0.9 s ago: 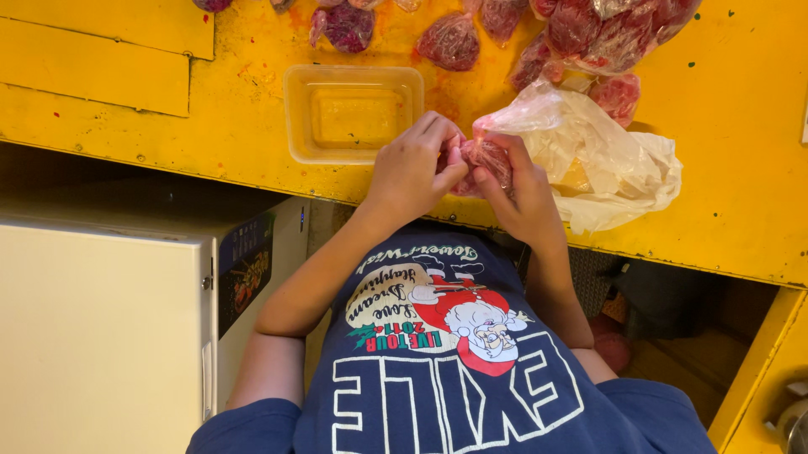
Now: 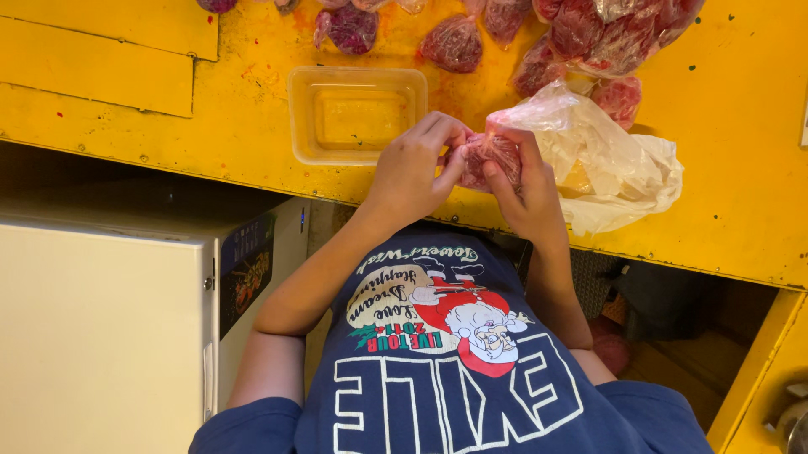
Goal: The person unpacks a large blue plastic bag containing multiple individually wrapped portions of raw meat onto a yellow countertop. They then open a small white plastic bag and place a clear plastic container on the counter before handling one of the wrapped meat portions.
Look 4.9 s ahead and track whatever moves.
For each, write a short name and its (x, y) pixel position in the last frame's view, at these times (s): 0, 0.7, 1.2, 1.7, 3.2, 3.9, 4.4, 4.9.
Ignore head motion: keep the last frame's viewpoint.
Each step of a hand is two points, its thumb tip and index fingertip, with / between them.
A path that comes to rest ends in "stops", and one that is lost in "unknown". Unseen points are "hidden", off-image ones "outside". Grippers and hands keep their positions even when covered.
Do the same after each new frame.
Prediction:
small knotted clear bag of raw meat: (489, 160) (496, 148) (489, 147) (457, 137) (467, 141) (463, 144) (454, 149) (458, 163)
left hand: (464, 149)/(461, 140) (458, 155)/(453, 153) (452, 143)/(450, 134) (431, 134)/(447, 118) (447, 144)/(459, 121) (464, 165)/(459, 126) (462, 186)/(459, 131) (457, 191)/(452, 136)
right hand: (490, 161)/(498, 129) (529, 150)/(531, 123) (518, 145)/(521, 115) (511, 148)/(518, 130) (509, 146)/(496, 173) (515, 142)/(504, 163) (506, 149)/(506, 158) (471, 169)/(480, 150)

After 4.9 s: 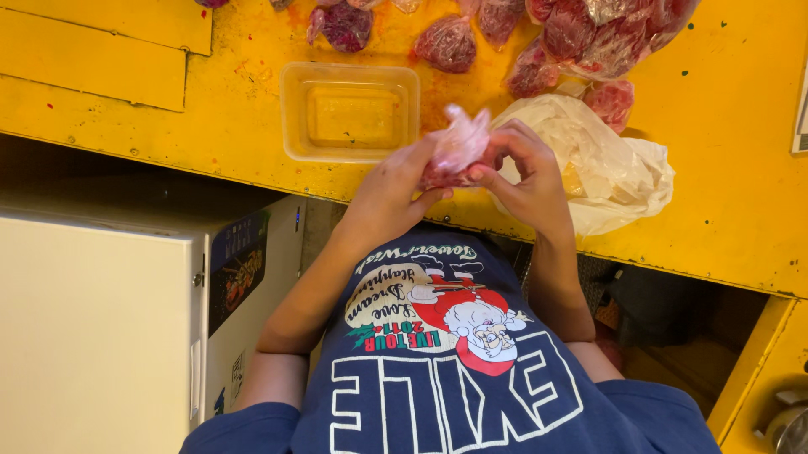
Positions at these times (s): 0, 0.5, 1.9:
small knotted clear bag of raw meat: (456, 164) (459, 165) (476, 96)
left hand: (454, 192)/(450, 136) (466, 181)/(451, 147) (445, 141)/(450, 147)
right hand: (469, 170)/(478, 151) (475, 156)/(474, 150) (498, 84)/(496, 79)

